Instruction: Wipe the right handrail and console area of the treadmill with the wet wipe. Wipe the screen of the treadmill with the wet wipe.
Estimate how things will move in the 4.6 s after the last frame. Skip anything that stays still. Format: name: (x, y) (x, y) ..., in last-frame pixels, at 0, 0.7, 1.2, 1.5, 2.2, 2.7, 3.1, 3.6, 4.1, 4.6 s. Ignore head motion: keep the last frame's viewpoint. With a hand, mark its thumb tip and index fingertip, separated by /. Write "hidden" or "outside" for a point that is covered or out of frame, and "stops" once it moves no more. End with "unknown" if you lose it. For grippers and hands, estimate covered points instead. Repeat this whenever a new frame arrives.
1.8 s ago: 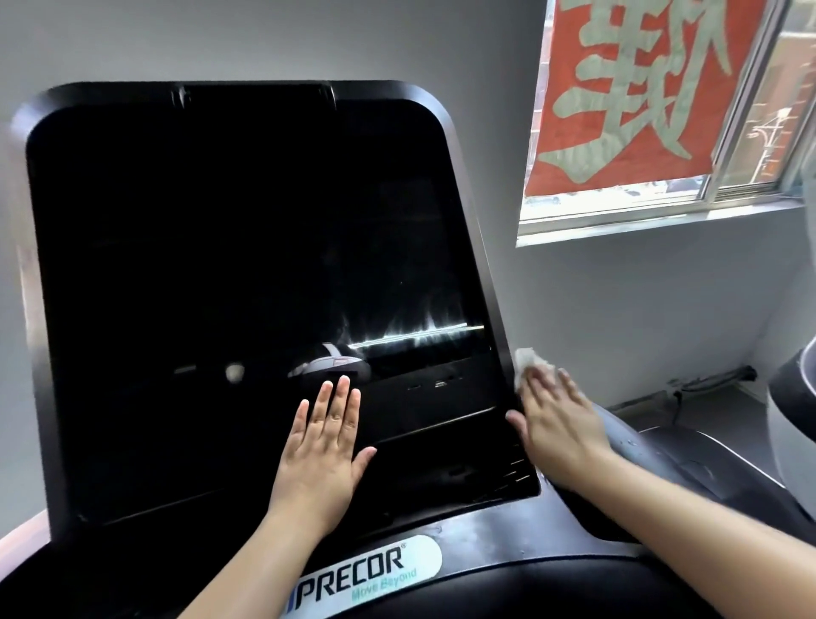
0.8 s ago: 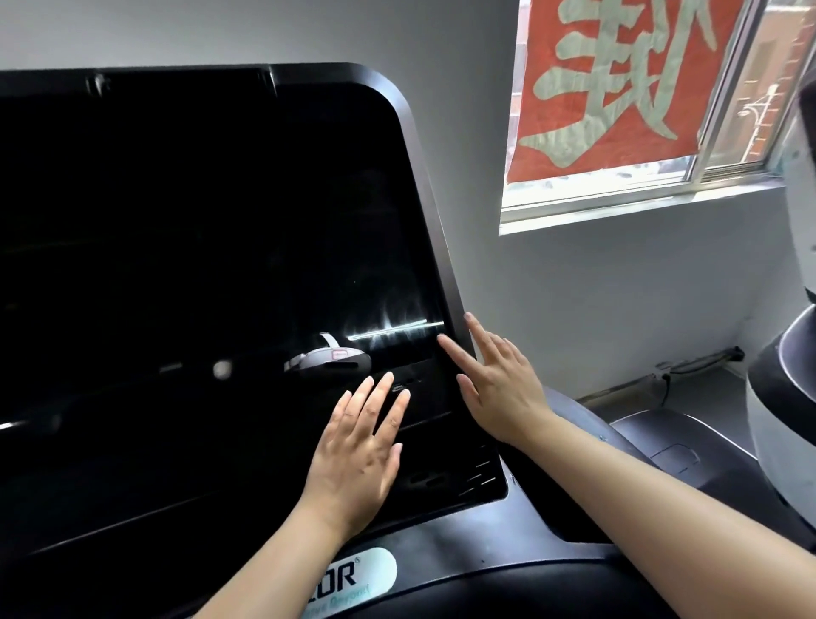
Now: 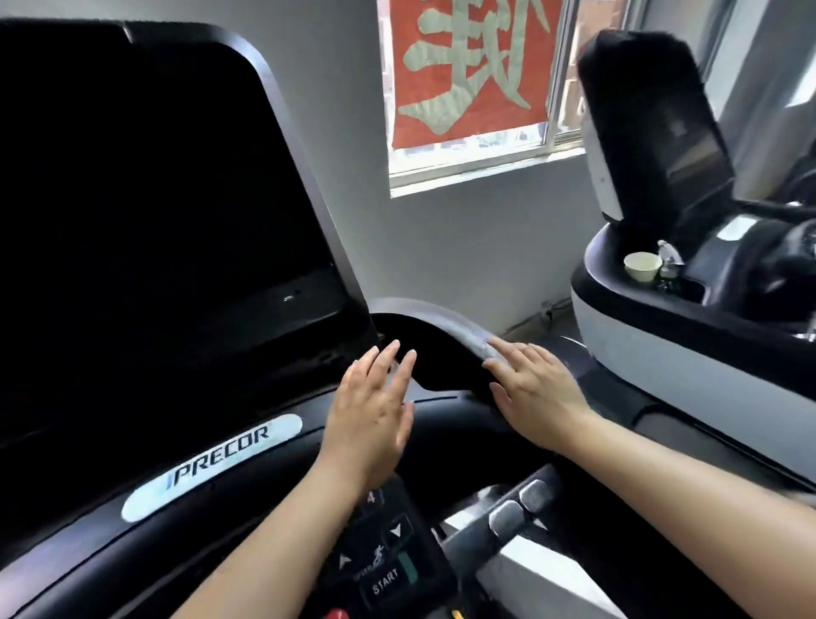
left hand: (409, 404)/(404, 354) outside unknown
right hand: (499, 387)/(496, 375) outside unknown

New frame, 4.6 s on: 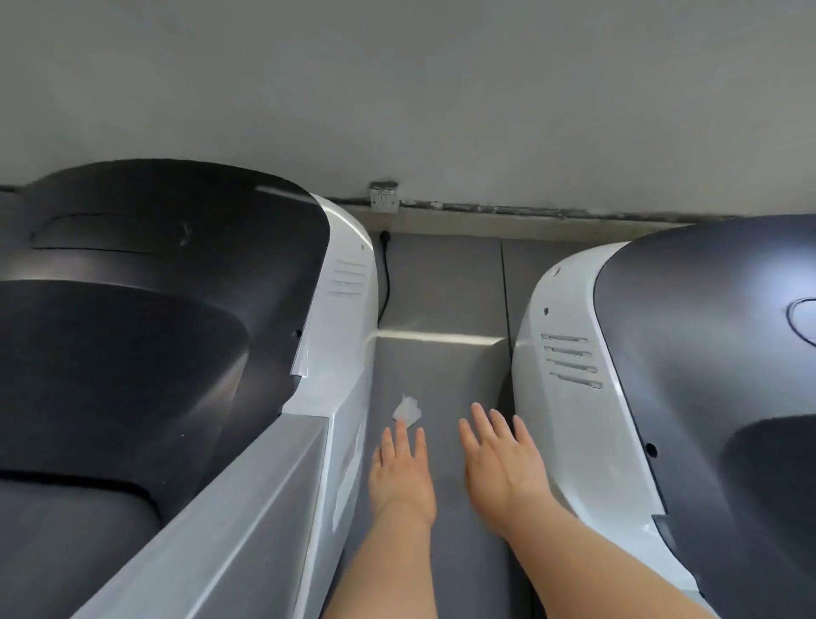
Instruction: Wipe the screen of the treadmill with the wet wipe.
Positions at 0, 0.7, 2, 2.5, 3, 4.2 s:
white wet wipe: (407, 411) (402, 406) (343, 274) hidden hidden hidden
left hand: (415, 480)/(414, 414) (410, 437)/(408, 410) (385, 412)/(332, 285) unknown
right hand: (469, 453)/(458, 403) (436, 439)/(429, 414) (373, 355)/(359, 264) unknown

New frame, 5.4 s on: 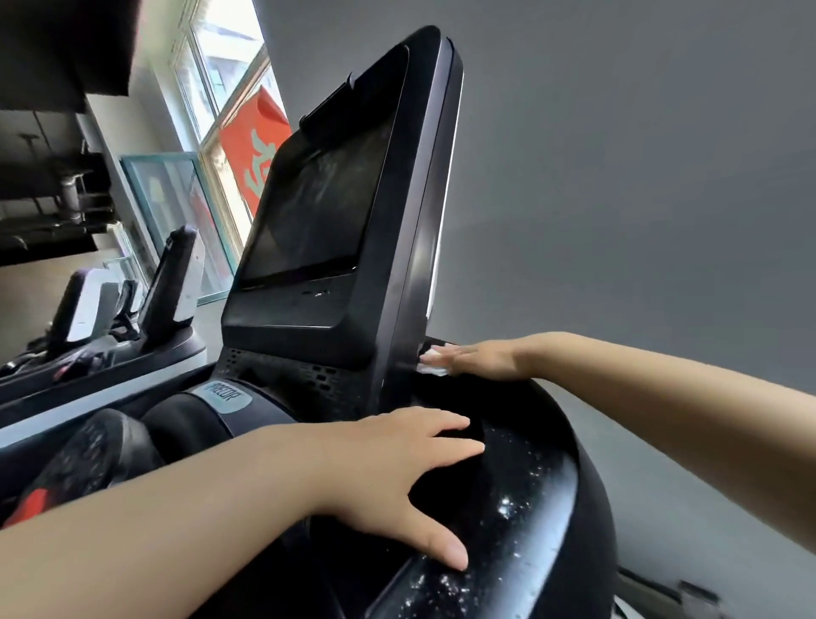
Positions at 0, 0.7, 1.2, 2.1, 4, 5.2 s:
white wet wipe: (432, 361) (511, 418) (528, 432) (528, 426) (488, 473) (514, 488)
left hand: (468, 559)/(495, 434) (474, 564)/(516, 471) (472, 557)/(516, 465) (446, 590)/(474, 449) outside/(466, 481) outside/(488, 453)
right hand: (433, 361)/(423, 360) (527, 426)/(487, 408) (550, 444)/(507, 414) (540, 439)/(501, 410) (502, 457)/(465, 448) (533, 485)/(483, 461)

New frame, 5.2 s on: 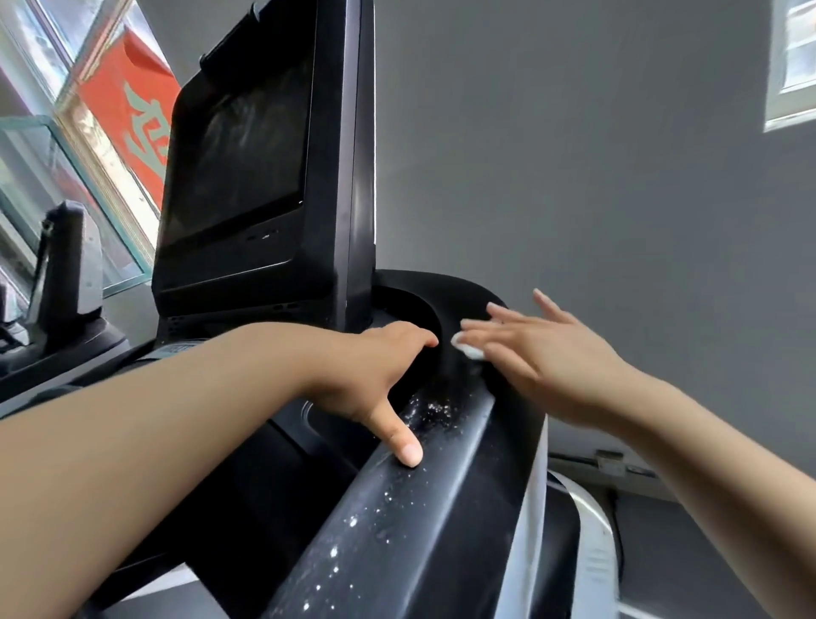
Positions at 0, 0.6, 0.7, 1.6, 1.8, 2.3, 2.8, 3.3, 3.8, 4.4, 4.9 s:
white wet wipe: (468, 346) (501, 384) (499, 447) (470, 364) (493, 360) (491, 346) (472, 330) (474, 280) (487, 391) (507, 376) (490, 324)
left hand: (421, 459)/(444, 330) (411, 471)/(461, 338) (412, 475)/(468, 336) (454, 394)/(480, 307) (487, 403)/(504, 368) (483, 354)/(472, 357) (444, 302)/(448, 317) (461, 260)/(456, 270) (486, 394)/(485, 336) (502, 385)/(498, 326) (489, 334)/(471, 299)
right hand: (481, 335)/(441, 337) (509, 434)/(480, 367) (514, 505)/(481, 424) (490, 347)/(440, 357) (546, 358)/(509, 353) (505, 348)/(498, 337) (513, 350)/(510, 352) (465, 296)/(460, 282) (536, 372)/(506, 324) (544, 377)/(522, 328) (545, 373)/(517, 321)

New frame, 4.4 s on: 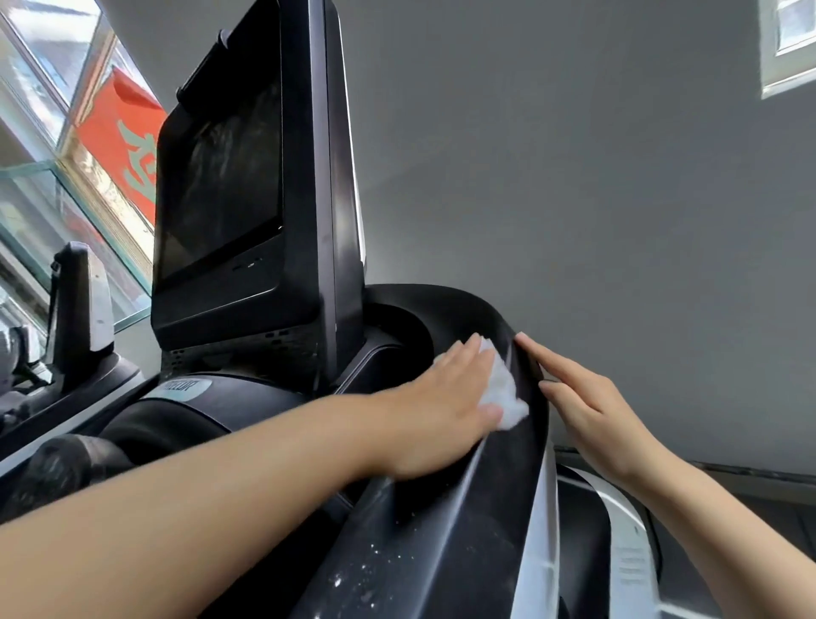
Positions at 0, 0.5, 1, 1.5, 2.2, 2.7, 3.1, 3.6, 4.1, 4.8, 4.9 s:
white wet wipe: (501, 389) (484, 331) (496, 410) (514, 379) (534, 388) (517, 421) (517, 333) (545, 393) (534, 411) (573, 496) (540, 536)
left hand: (495, 400)/(489, 337) (482, 343)/(463, 306) (498, 432)/(496, 350) (511, 391)/(511, 330) (507, 492)/(489, 357) (495, 484)/(486, 357) outside/(495, 406) outside/(498, 423) outside/(503, 432) outside/(494, 429) outside/(490, 424)
right hand: (542, 386)/(514, 336) (542, 382)/(509, 328) (565, 388)/(524, 349) (586, 378)/(546, 323) (518, 419)/(530, 351) (506, 500)/(502, 399) (512, 328)/(484, 332) (555, 397)/(524, 364) (539, 433)/(530, 379) (546, 524)/(558, 455) outside/(526, 508)

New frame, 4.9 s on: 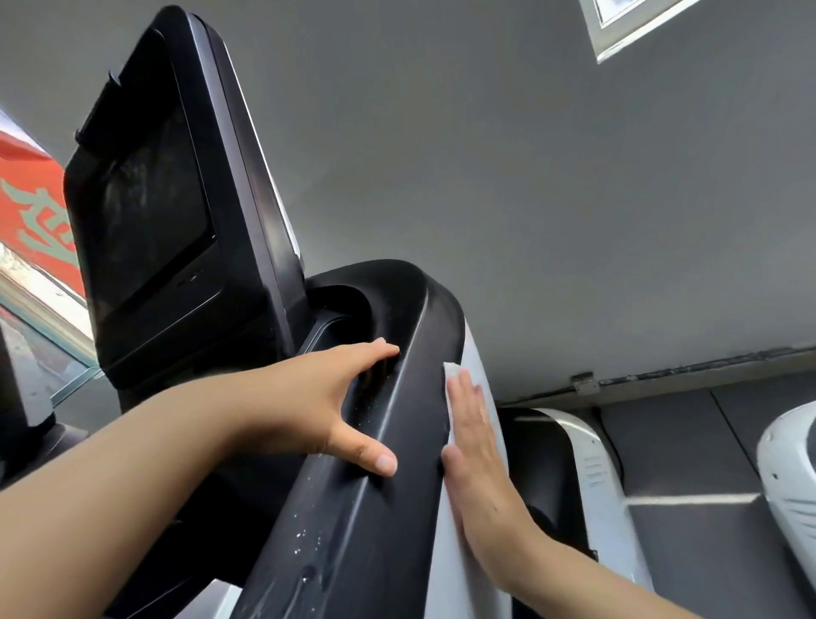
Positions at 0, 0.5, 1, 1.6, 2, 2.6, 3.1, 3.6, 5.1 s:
white wet wipe: (454, 387) (494, 445) (475, 405) (423, 395) (443, 397) (505, 494) (469, 581) (457, 532) (345, 565)
left hand: (400, 481)/(413, 334) (397, 476)/(412, 336) (395, 479)/(410, 338) (396, 483)/(399, 335) (392, 474)/(398, 337) (404, 484)/(398, 345) (391, 475)/(395, 343) (409, 485)/(396, 343) (304, 556)/(361, 385)
right hand: (446, 459)/(448, 380) (475, 508)/(484, 426) (460, 473)/(469, 395) (434, 442)/(422, 369) (451, 452)/(448, 379) (478, 516)/(493, 447) outside/(458, 551) outside/(455, 505) outside/(335, 537)

